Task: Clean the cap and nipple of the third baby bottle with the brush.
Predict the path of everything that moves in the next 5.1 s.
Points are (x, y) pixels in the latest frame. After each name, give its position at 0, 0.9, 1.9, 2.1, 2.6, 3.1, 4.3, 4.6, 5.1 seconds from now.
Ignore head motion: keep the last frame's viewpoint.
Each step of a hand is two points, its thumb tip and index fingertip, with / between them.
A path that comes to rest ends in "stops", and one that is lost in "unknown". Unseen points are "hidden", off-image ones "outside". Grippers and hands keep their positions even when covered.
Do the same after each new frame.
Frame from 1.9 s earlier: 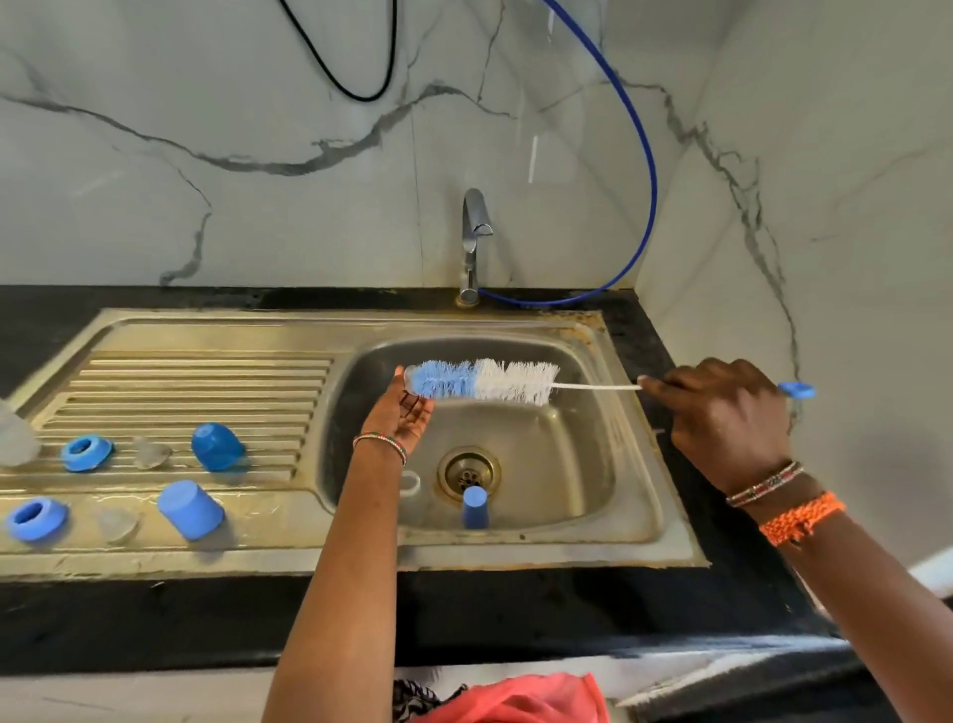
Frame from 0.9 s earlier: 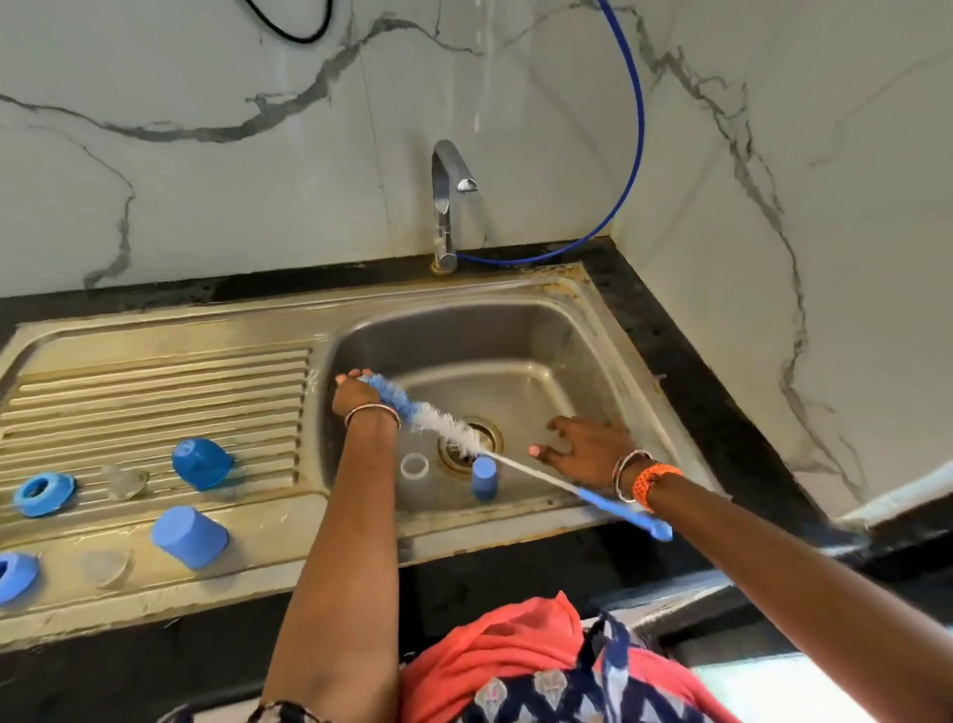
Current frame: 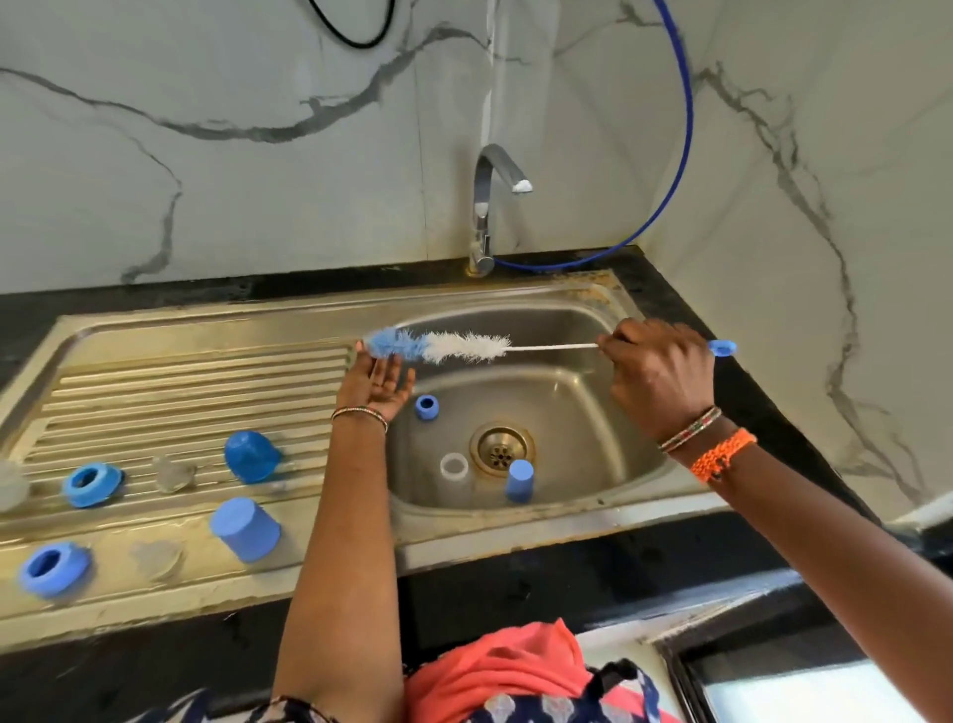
blue and white bottle brush: (503, 347) (485, 366) (470, 371) (488, 388) (481, 372) (474, 361) (484, 370) (480, 383) (682, 351)
left hand: (373, 339)/(386, 349) (356, 350)/(387, 338) (355, 361)/(384, 354) (353, 345)/(367, 336) (366, 344)/(359, 351) (357, 365)/(368, 355) (357, 356)/(377, 348) (354, 329)/(370, 324) (430, 332)/(459, 339)
right hand: (626, 354)/(605, 353) (619, 349)/(601, 340) (602, 361)/(584, 361) (588, 403)/(592, 424) (585, 375)/(586, 405) (584, 355)/(578, 362) (625, 354)/(596, 344) (603, 385)/(601, 399) (761, 412)/(753, 428)

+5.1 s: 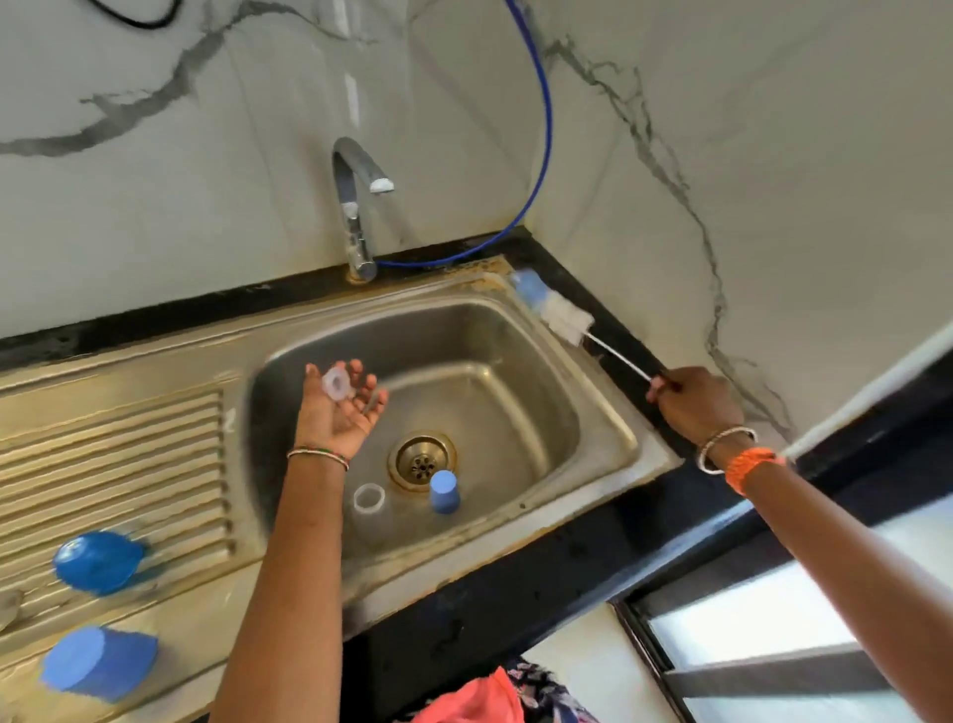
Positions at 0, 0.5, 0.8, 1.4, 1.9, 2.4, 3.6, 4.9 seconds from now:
blue and white bottle brush: (581, 329) (611, 344) (612, 343) (612, 343) (612, 343) (612, 343) (603, 345) (442, 235)
clear bottle nipple: (338, 383) (422, 406) (379, 420) (370, 453) hidden hidden hidden hidden
small blue bottle cap: (444, 490) (444, 490) (444, 490) (444, 490) (444, 490) (420, 434) (573, 370) (249, 250)
left hand: (313, 361)/(346, 364) (418, 400)/(418, 392) (370, 428)/(367, 412) (322, 448)/(331, 423) (332, 442)/(347, 446) (378, 432)/(392, 417) (563, 355)/(586, 363) (238, 237)/(254, 275)
right hand: (657, 384)/(653, 399) (647, 398)/(681, 373) (397, 430)/(378, 396) (363, 458)/(359, 445) (403, 445)/(389, 439) (418, 433)/(425, 420) (677, 397)/(674, 384) (584, 228)/(559, 233)

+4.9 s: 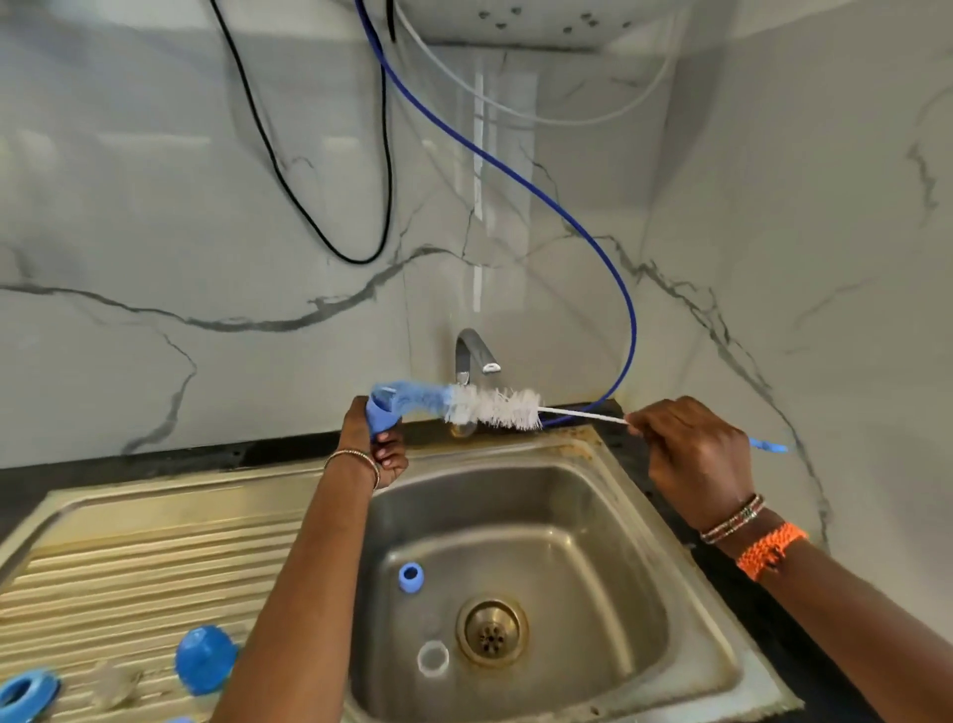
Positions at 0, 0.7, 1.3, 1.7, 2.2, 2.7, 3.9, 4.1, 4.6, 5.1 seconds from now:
blue and white bottle brush: (532, 408) (484, 370) (442, 461) (446, 478) (454, 494) (445, 506) (446, 518) (435, 507) (430, 499) (430, 493)
small blue bottle cap: (384, 408) (370, 388) (342, 443) (348, 485) (347, 491) (344, 504) (343, 494) (344, 512) (336, 504) (338, 505)
left hand: (378, 397)/(383, 427) (360, 370)/(371, 395) (334, 409)/(344, 427) (337, 461)/(358, 475) (332, 459)/(359, 475) (336, 478)/(365, 484) (341, 472)/(346, 481) (340, 481)/(360, 496) (339, 480)/(350, 484) (342, 483)/(358, 484)
right hand: (651, 422)/(630, 422) (577, 352)/(593, 342) (552, 485)/(564, 509) (568, 469)/(562, 462) (575, 498)/(567, 492) (558, 512)/(561, 514) (551, 547)/(561, 577) (561, 505)/(556, 499) (558, 489)/(549, 482) (557, 485)/(554, 481)

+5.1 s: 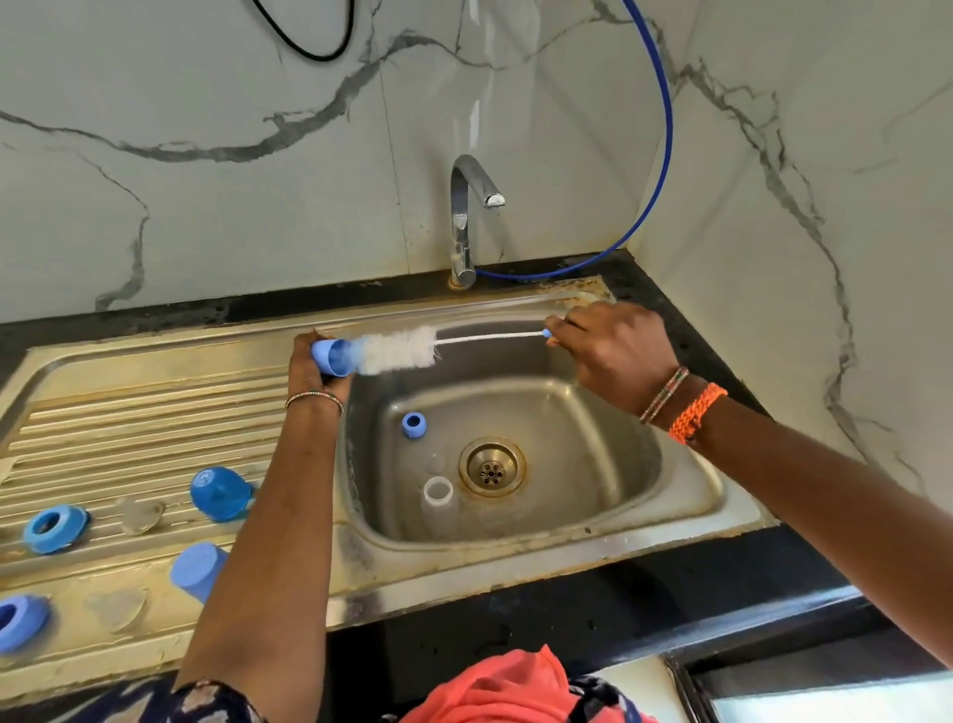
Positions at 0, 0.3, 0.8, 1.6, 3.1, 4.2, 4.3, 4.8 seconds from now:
blue and white bottle brush: (429, 344) (444, 380) (469, 368) (462, 358) (494, 349) (474, 356) (475, 347) (490, 365)
small blue bottle cap: (331, 356) (336, 350) (365, 370) (344, 321) (385, 352) (365, 338) (372, 352) (388, 363)
left hand: (333, 334)/(351, 335) (327, 327)/(333, 337) (361, 340)/(368, 352) (333, 295)/(335, 308) (380, 327)/(394, 338) (355, 321)/(360, 321) (366, 332)/(374, 333) (383, 339)/(397, 354)
right hand: (566, 333)/(563, 329) (562, 388)/(560, 413) (606, 351)/(582, 342) (565, 379)/(573, 413) (598, 349)/(598, 350) (585, 370)/(595, 380) (601, 344)/(597, 343) (614, 366)/(609, 370)

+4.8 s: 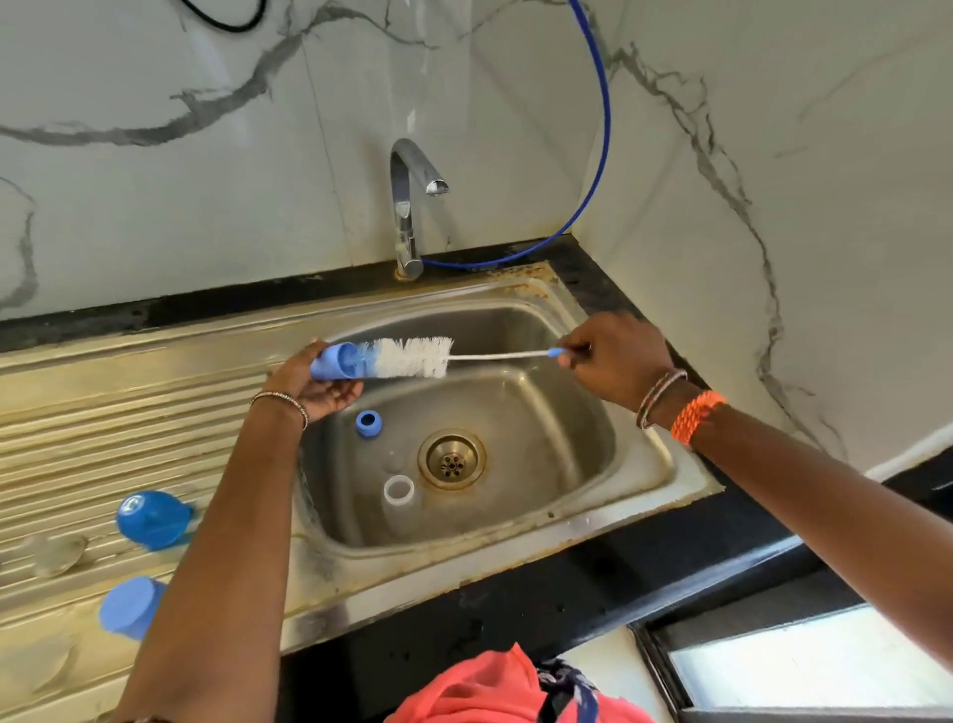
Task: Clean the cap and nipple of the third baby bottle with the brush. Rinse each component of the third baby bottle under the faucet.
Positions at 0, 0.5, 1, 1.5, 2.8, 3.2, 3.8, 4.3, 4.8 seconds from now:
blue and white bottle brush: (444, 358) (425, 359) (421, 370) (443, 383) (660, 344) stops
small blue bottle cap: (335, 362) (310, 363) (303, 371) (303, 350) (472, 408) (423, 430) (432, 500) (447, 489) (447, 489)
small clear baby bottle: (401, 502) (401, 502) (401, 502) (401, 502) (401, 502) (401, 502) (398, 495) (410, 420) (422, 309)
left hand: (328, 337)/(344, 352) (304, 346)/(320, 352) (299, 354)/(316, 356) (288, 323)/(290, 329) (475, 394)/(462, 374) (393, 413)/(381, 390) (389, 488)/(390, 454) (424, 422)/(402, 403) (442, 292)/(427, 281)
right hand: (567, 353)/(562, 356) (550, 366)/(543, 362) (547, 373)/(538, 373) (570, 405)/(588, 420) (497, 408)/(502, 365) (419, 451)/(414, 423) (435, 520)/(425, 475) (429, 355)/(425, 362) (409, 239)/(399, 262)

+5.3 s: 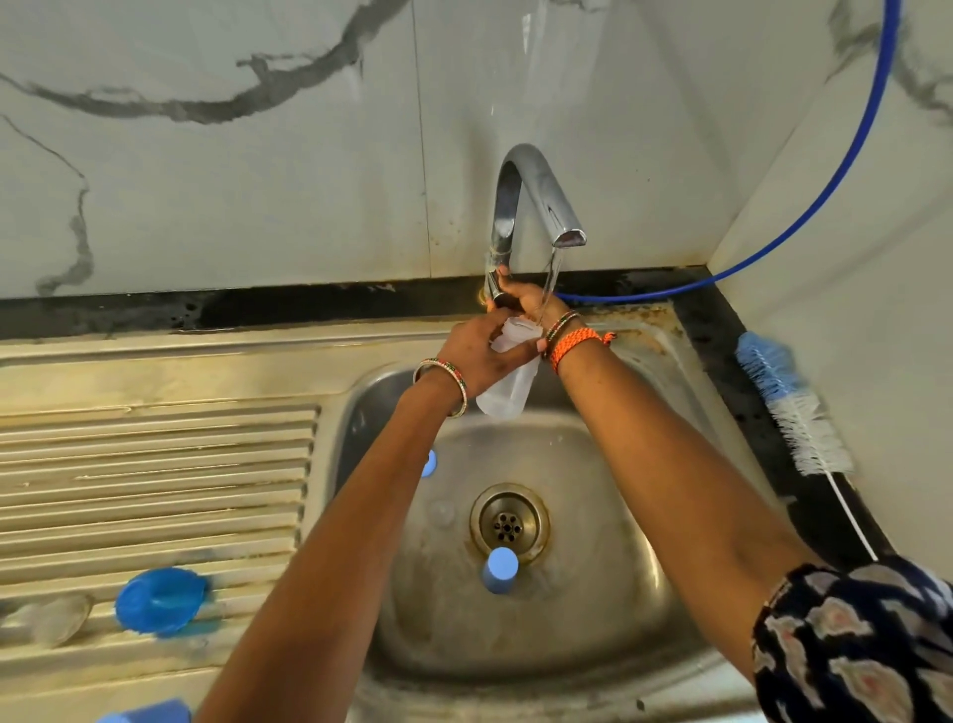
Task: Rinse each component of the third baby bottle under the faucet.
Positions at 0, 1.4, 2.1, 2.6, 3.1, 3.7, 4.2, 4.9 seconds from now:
small clear baby bottle: (509, 370) (529, 371) (533, 345) (553, 376) (543, 367) (554, 333) (522, 374) (523, 365)
chrome faucet handle: (500, 292) (531, 297) stops
left hand: (541, 340)/(527, 321) (511, 301)/(530, 336) (483, 297)/(515, 318) (534, 313)/(564, 334) (549, 320)/(547, 323) (508, 322)/(560, 343) (495, 361)/(540, 372) (490, 350)/(524, 371)
right hand: (501, 276)/(499, 292) (536, 316)/(515, 354) (516, 326)/(518, 313) (553, 329)/(554, 327) (507, 398)/(536, 356) (535, 323)/(548, 333) (538, 316)/(517, 354) (545, 299)/(506, 330)

